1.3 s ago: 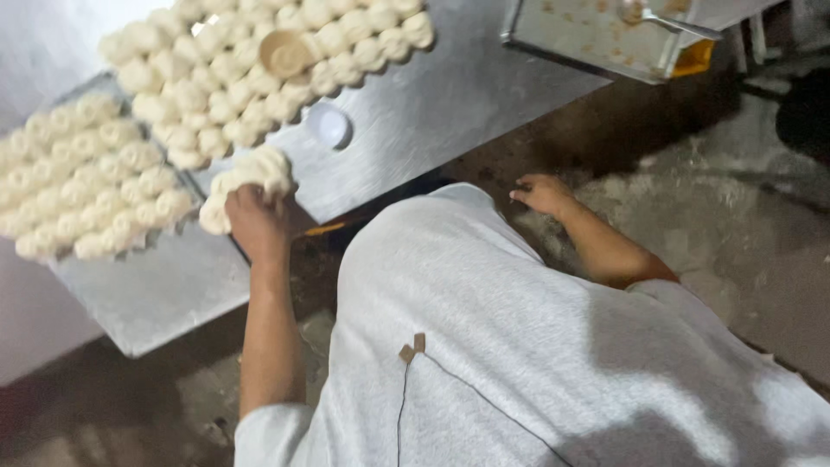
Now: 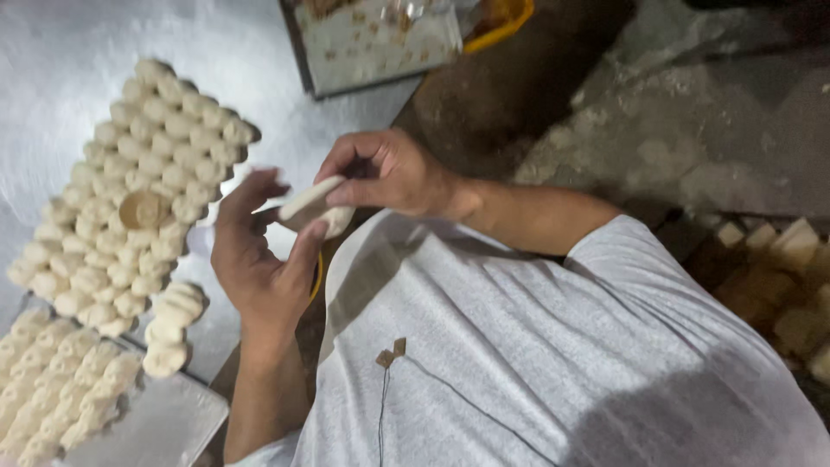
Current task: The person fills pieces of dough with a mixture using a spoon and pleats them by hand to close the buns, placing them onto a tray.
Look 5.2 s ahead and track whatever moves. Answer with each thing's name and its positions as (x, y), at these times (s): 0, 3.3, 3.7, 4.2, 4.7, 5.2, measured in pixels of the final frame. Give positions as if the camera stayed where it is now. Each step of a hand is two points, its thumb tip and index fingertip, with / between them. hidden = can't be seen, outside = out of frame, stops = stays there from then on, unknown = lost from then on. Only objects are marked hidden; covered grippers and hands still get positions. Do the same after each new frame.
flat round dough piece: (318, 204) (293, 202) (311, 155) (381, 86) (362, 100) (353, 157)
metal spoon: (412, 9) hidden hidden (420, 75) (441, 61) (348, 153)
left hand: (327, 213)/(277, 176) (290, 201)/(288, 191) (308, 151)/(310, 142) (383, 78)/(382, 71) (363, 94)/(358, 81) (355, 155)/(354, 132)

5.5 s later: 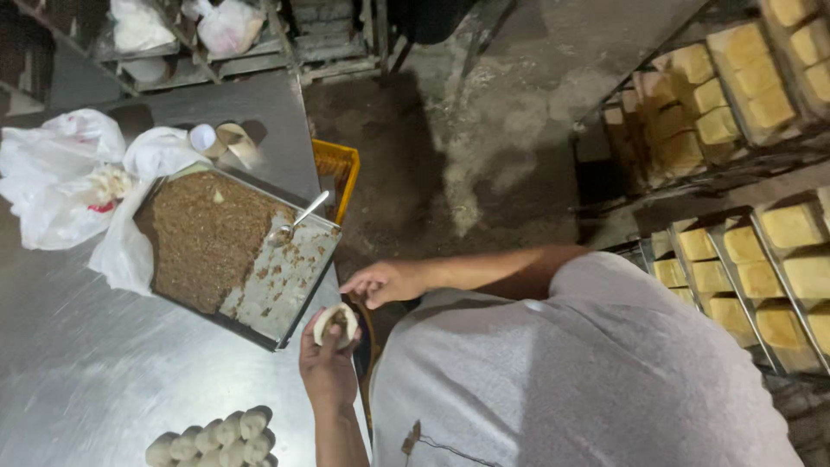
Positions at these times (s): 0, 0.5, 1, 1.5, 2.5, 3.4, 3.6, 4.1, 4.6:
flat round dough piece: (336, 327) (376, 369) (538, 280) (548, 201) (380, 226) (322, 212) (337, 242) (412, 223) (396, 254)
left hand: (332, 324)/(321, 309) (368, 366)/(361, 353) (542, 280)/(516, 261) (554, 197)/(529, 178) (384, 225)/(355, 212) (315, 238)/(282, 193) (335, 247)/(290, 213) (406, 227)/(382, 195) (390, 255)/(355, 237)
right hand: (368, 306)/(340, 290) (427, 335)/(401, 322) (562, 260)/(534, 239) (570, 190)/(550, 173) (393, 208)/(378, 206) (344, 207)/(321, 198) (353, 238)/(335, 225) (428, 225)/(420, 206) (409, 250)/(399, 235)

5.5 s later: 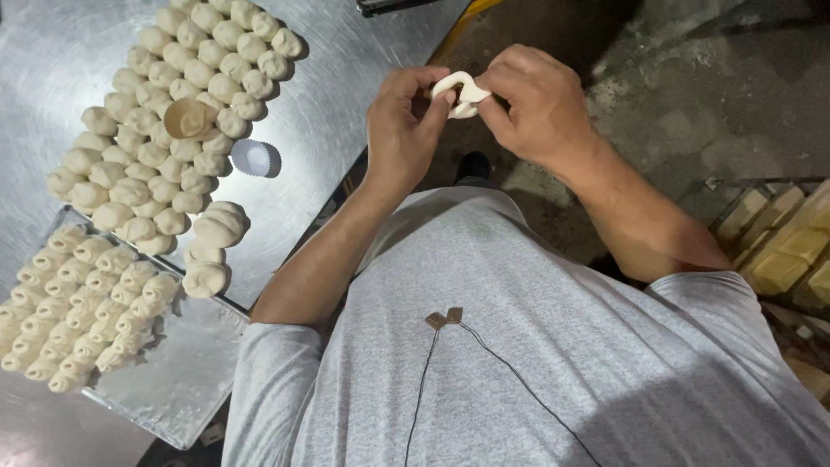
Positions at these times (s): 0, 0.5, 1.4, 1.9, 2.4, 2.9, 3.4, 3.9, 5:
flat round dough piece: (459, 95) (475, 84) (518, 86) (492, 65) (444, 80) (394, 72) (410, 80) (463, 68) (432, 74)
left hand: (452, 91)/(446, 69) (461, 82)/(453, 31) (507, 74)/(494, 31) (466, 58)/(469, 56) (421, 58)/(417, 70) (385, 74)/(365, 65) (409, 101)/(379, 73) (476, 65)/(428, 48) (490, 88)/(396, 57)
right hand: (473, 94)/(476, 74) (489, 86)/(487, 60) (525, 83)/(524, 66) (503, 63)/(501, 48) (450, 71)/(440, 51) (415, 66)/(405, 52) (432, 74)/(419, 56) (481, 61)/(467, 43) (439, 58)/(426, 32)

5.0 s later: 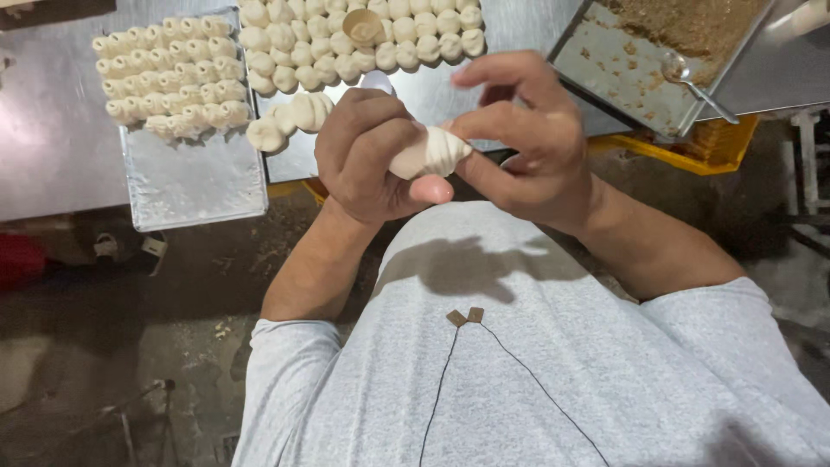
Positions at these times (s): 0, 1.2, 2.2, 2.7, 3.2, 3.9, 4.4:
flat round dough piece: (427, 152) (331, 159) (321, 103) (354, 105) (355, 135) (356, 122) (356, 158)
stack of white paper liners: (376, 83) (376, 83) (376, 83) (376, 83) (270, 124) (294, 108) (306, 101)
left hand: (456, 197)/(411, 120) (358, 167)/(309, 135) (274, 219)/(284, 207) (285, 176)/(304, 167) (336, 108)/(364, 107) (330, 96)/(341, 79) (341, 130)/(365, 126)
right hand: (443, 145)/(443, 121) (368, 134)/(328, 114) (331, 98)/(324, 87) (359, 102)/(360, 94) (355, 130)/(354, 121) (366, 123)/(365, 114) (353, 155)/(339, 144)

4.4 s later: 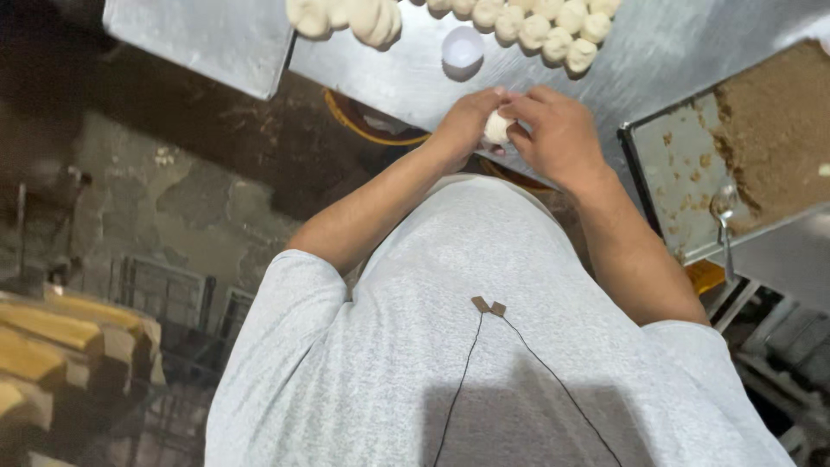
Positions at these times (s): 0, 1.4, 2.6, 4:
flat round dough piece: (497, 127) outside hidden hidden
flat round dough piece: (309, 14) (309, 14) outside (474, 83)
left hand: (496, 88)/(516, 98) outside (214, 10)/outside (459, 94)/(462, 84)
right hand: (508, 129)/(506, 110) (412, 113)/(426, 81) (374, 24)/(374, 14) (475, 106)/(486, 92)

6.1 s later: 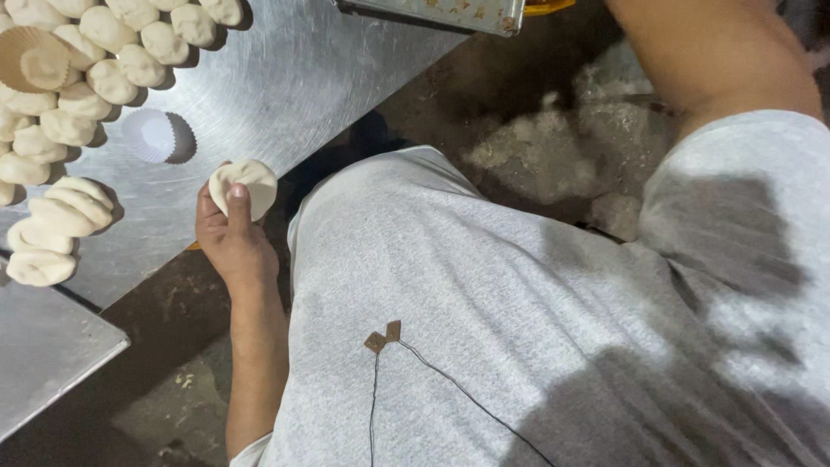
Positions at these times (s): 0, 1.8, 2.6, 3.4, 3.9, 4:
flat round dough piece: (244, 188) (263, 179) (376, 57) (404, 78) (382, 155) (361, 177)
metal spoon: hidden outside outside (526, 13) (521, 43) (521, 43)
left hand: (236, 186)/(229, 168) (252, 176)/(250, 156) (341, 40)/(368, 35) (393, 73)/(395, 45) (373, 157)/(375, 118) (351, 175)/(353, 138)

